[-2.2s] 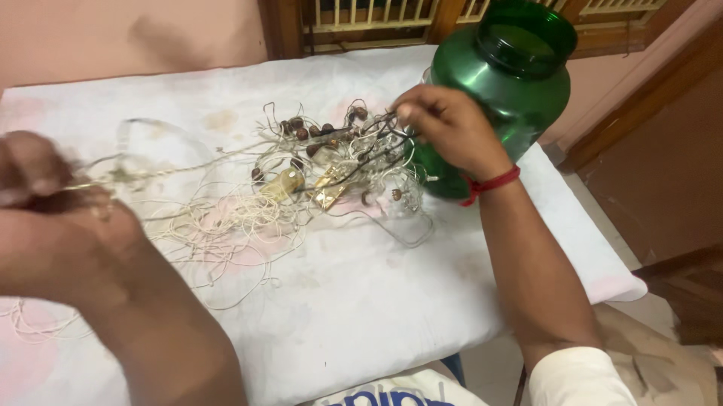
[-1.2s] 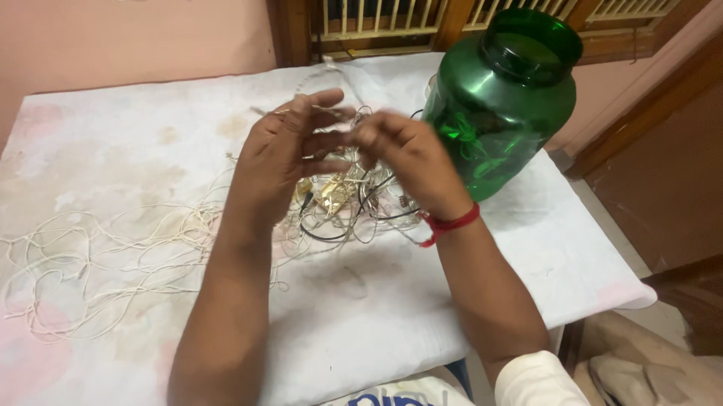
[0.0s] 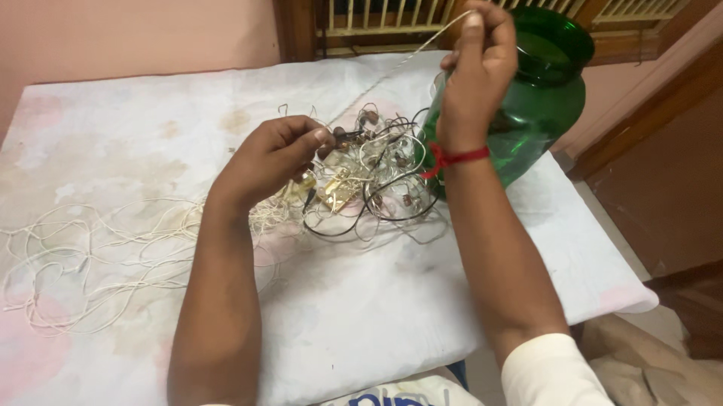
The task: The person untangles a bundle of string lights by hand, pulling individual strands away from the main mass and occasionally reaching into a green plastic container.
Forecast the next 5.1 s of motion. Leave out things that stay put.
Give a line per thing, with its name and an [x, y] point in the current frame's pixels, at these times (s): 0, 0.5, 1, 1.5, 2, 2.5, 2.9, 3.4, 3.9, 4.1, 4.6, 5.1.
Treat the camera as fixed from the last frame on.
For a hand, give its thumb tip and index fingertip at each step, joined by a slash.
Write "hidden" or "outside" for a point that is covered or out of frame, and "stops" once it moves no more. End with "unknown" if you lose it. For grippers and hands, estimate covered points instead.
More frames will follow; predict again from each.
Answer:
beige twisted string-light wire: [378, 81] [313, 101] [354, 120] [361, 121] [327, 101] [326, 107] [350, 127] [372, 122] [355, 121] [311, 93] [323, 102] [359, 147]
left hand: [328, 134]/[335, 146] [311, 123]/[321, 121] [336, 135]/[350, 144] [351, 149]/[364, 138] [338, 115]/[329, 71] [330, 115]/[323, 69] [344, 141]/[351, 93] [358, 162]/[377, 121] [351, 146]/[364, 93] [317, 111]/[311, 59] [326, 120]/[318, 71] [351, 165]/[371, 133]
right hand: [476, 16]/[468, 11] [447, 52]/[453, 4] [382, 87]/[373, 95] [408, 79]/[397, 86] [343, 126]/[336, 132] [339, 152]/[336, 151] [368, 136]/[367, 129] [390, 100]/[387, 97] [363, 115]/[350, 123] [336, 138]/[325, 140] [353, 153]/[354, 145] [371, 131]/[373, 119]

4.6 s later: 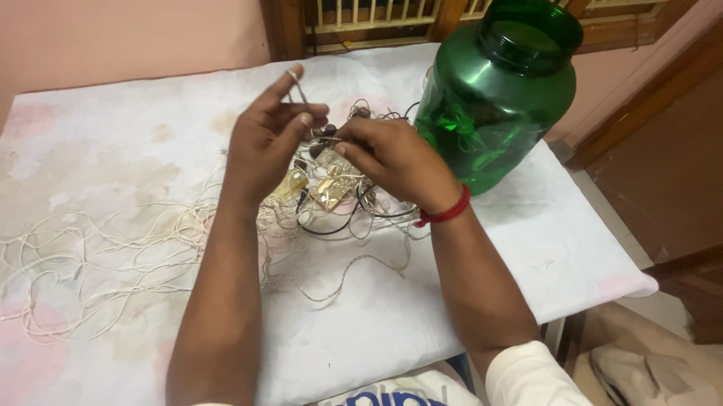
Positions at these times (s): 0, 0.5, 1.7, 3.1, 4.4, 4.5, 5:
beige twisted string-light wire: [303, 101] [343, 145] [295, 104] [301, 110] [347, 151] [348, 155] [277, 91]
left hand: [308, 120]/[297, 69] [336, 164]/[355, 131] [299, 119]/[298, 83] [301, 125]/[308, 86] [337, 171]/[357, 155] [339, 171]/[361, 156] [283, 100]/[278, 62]
right hand: [337, 152]/[337, 144] [353, 128]/[354, 116] [336, 153]/[330, 148] [319, 154]/[308, 159] [360, 128]/[350, 129] [358, 135]/[343, 138] [314, 160]/[298, 165]

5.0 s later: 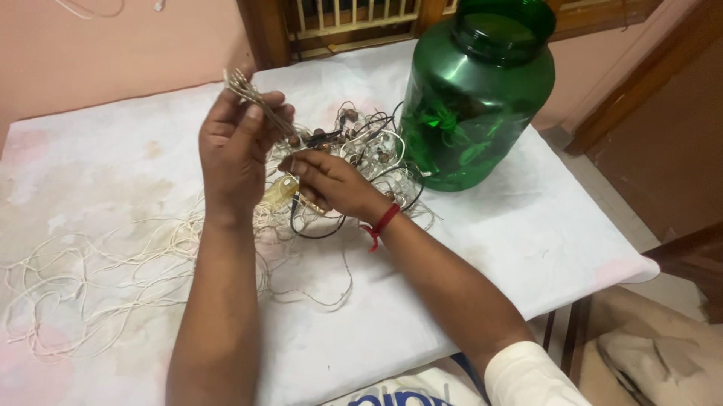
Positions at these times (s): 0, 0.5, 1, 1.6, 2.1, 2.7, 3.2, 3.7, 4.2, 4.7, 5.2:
beige twisted string-light wire: [255, 99] [288, 118] [322, 156] [290, 118] [277, 109] [318, 141] [313, 140] [170, 87] [248, 97] [312, 123] [274, 101]
left hand: [259, 108]/[253, 70] [288, 137]/[292, 108] [316, 168]/[333, 156] [285, 128]/[303, 106] [283, 119]/[278, 86] [331, 171]/[320, 132] [310, 150]/[317, 150] [156, 93]/[185, 103] [250, 100]/[262, 99] [305, 132]/[322, 134] [300, 124]/[281, 79]
right hand: [299, 166]/[284, 171] [318, 151]/[321, 145] [333, 146]/[334, 135] [320, 147]/[311, 128] [310, 163]/[299, 158] [338, 161]/[335, 159] [342, 152]/[335, 143] [350, 172]/[348, 168] [334, 158]/[322, 169] [336, 107]/[329, 126] [310, 164]/[304, 158]

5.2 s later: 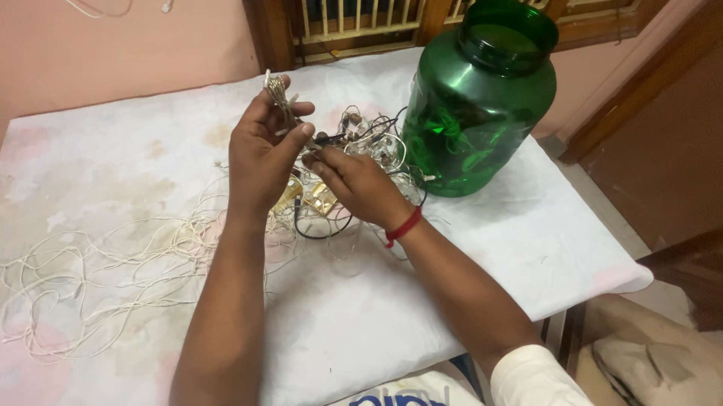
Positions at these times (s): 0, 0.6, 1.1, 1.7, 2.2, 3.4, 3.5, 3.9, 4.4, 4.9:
beige twisted string-light wire: [282, 104] [331, 133] [338, 140] [272, 99] [287, 104] [303, 121] [317, 140] [344, 169] [349, 149] [354, 146]
left hand: [308, 127]/[290, 83] [330, 146]/[338, 129] [332, 162]/[350, 152] [266, 103]/[271, 74] [305, 126]/[304, 102] [294, 127]/[308, 121] [317, 138]/[326, 143] [343, 178]/[337, 191] [352, 161]/[348, 138] [351, 177]/[343, 135]
right hand: [316, 167]/[311, 160] [336, 157]/[337, 144] [354, 131]/[352, 124] [328, 180]/[314, 179] [374, 197]/[354, 182] [366, 165]/[362, 158] [383, 146]/[379, 135] [344, 178]/[334, 148] [349, 167]/[344, 166] [361, 146]/[353, 147]

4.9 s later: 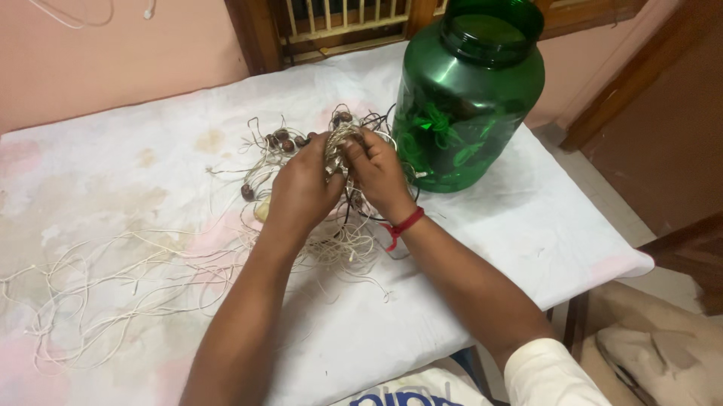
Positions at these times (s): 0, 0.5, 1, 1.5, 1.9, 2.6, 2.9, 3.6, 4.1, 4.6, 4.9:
beige twisted string-light wire: [341, 143] [330, 148] [337, 147] [327, 149] [386, 170] [351, 156] [371, 150] [380, 165] [341, 125] [375, 165] [382, 153]
left hand: [340, 175]/[329, 133] [327, 162]/[314, 162] [331, 169]/[321, 162] [318, 159]/[310, 160] [360, 191]/[351, 193] [337, 162]/[333, 161] [356, 168]/[344, 164] [358, 170]/[351, 167] [334, 141]/[327, 112] [364, 180]/[356, 159] [370, 170]/[359, 160]
right hand: [348, 143]/[340, 145] [356, 143]/[356, 133] [340, 164]/[341, 167] [356, 188]/[354, 179] [365, 142]/[362, 149] [368, 179]/[367, 172] [371, 157]/[367, 158] [374, 142]/[371, 136] [355, 176]/[348, 171] [365, 150]/[370, 142] [377, 153]/[374, 151]

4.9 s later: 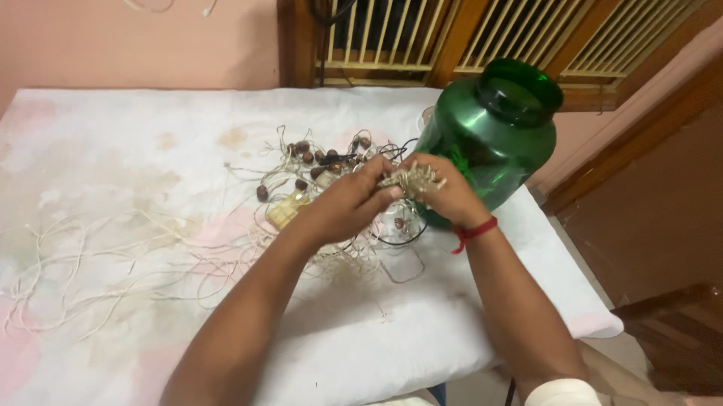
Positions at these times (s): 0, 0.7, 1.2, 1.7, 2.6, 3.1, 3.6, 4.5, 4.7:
beige twisted string-light wire: [410, 179] [390, 164] [401, 175] [385, 159] [397, 165] [391, 167] [389, 169] [398, 168] [399, 169]
left hand: [401, 192]/[391, 181] [378, 171]/[378, 154] [392, 186]/[396, 170] [380, 167]/[382, 137] [388, 176]/[400, 156] [387, 174]/[398, 154] [383, 176]/[394, 156] [388, 182]/[396, 159] [391, 178]/[400, 156]
right hand: [402, 179]/[399, 177] [402, 202]/[400, 192] [409, 184]/[403, 175] [408, 191]/[400, 180] [411, 175]/[425, 164] [410, 173]/[411, 162] [405, 169]/[415, 157] [405, 170]/[412, 149] [407, 174]/[415, 146]

